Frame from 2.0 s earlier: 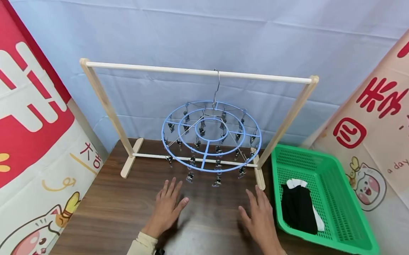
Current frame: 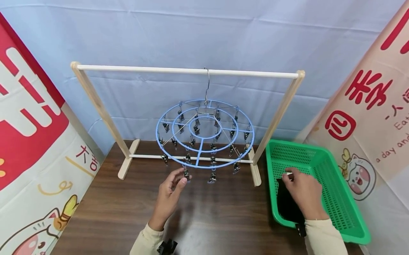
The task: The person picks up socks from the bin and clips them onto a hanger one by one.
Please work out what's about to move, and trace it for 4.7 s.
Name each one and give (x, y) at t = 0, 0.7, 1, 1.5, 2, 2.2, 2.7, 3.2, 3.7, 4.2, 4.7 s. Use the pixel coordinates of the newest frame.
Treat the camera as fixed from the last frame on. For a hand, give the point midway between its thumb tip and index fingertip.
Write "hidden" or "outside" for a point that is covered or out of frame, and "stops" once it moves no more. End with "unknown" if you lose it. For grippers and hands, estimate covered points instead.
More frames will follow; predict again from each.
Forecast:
black sock: (293, 204) (293, 204) (293, 204) (293, 199) (291, 199) (292, 199) (293, 194) (293, 190) (293, 188) (293, 185) (289, 179)
left hand: (191, 174) (194, 175) (195, 176) stops
right hand: (288, 173) (297, 171) (299, 180) (296, 184) (296, 188) (296, 186) (299, 181) (301, 175) (303, 173) (303, 168) (302, 163)

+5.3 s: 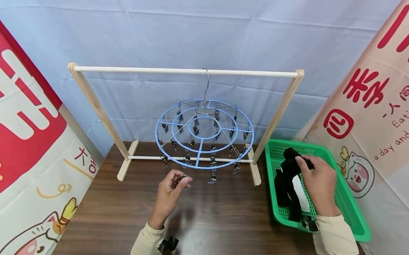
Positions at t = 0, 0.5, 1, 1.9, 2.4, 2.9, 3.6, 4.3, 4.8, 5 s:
black sock: (289, 174) (283, 172) (266, 182) (237, 201) (228, 204) (218, 205) (209, 204) (205, 204) stops
right hand: (303, 157) (295, 158) (275, 170) (244, 190) (233, 195) (224, 198) (214, 197) (210, 197) stops

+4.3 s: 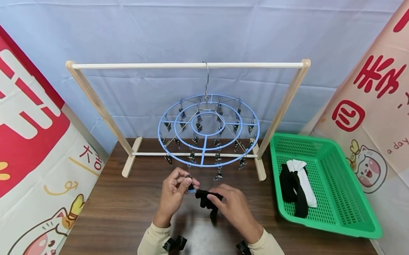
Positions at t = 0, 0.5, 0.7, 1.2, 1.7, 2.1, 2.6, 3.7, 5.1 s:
black sock: (207, 201) (206, 201) (205, 201) (203, 201) (201, 201) (200, 202) (199, 201) (197, 195) (185, 185)
left hand: (195, 178) (196, 179) (195, 179) (196, 180) (198, 180) (197, 181) (196, 181) (193, 177) (213, 183)
right hand: (212, 195) (210, 195) (210, 194) (207, 193) (203, 193) (204, 194) (208, 196) (242, 196) (282, 172)

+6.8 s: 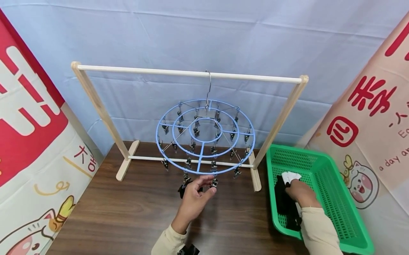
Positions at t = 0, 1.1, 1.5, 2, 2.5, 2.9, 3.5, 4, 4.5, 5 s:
black sock: (287, 202) (283, 194) (283, 189) (284, 188) (284, 189) (281, 189) (261, 199) (248, 206) (242, 208) (239, 209)
right hand: (294, 192) (286, 180) (289, 171) (291, 174) (293, 174) (291, 176) (268, 184) (252, 191) (243, 195) (240, 197)

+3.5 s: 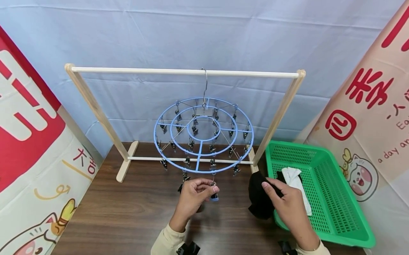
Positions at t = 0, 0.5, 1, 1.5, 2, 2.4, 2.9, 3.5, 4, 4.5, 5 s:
black sock: (261, 196) (248, 203) (241, 205) (238, 206) (234, 207) (232, 208) (228, 211) (225, 213) (222, 215) stops
right hand: (268, 180) (252, 188) (243, 192) (239, 194) (236, 195) (233, 197) (230, 199) (226, 202) (221, 203) stops

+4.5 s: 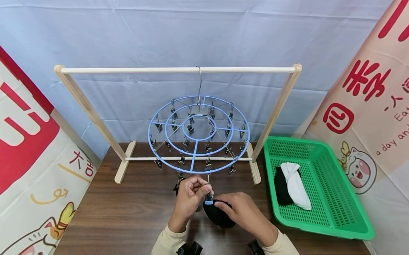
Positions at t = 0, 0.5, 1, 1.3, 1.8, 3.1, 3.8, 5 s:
black sock: (218, 214) (217, 214) (216, 214) (216, 215) (214, 215) (199, 215) (182, 212) (181, 202)
left hand: (215, 187) (216, 188) (214, 187) (213, 186) (210, 186) (197, 191) (179, 185) (180, 184)
right hand: (218, 204) (217, 202) (217, 203) (219, 205) (223, 208) (223, 209) (226, 206) (269, 181)

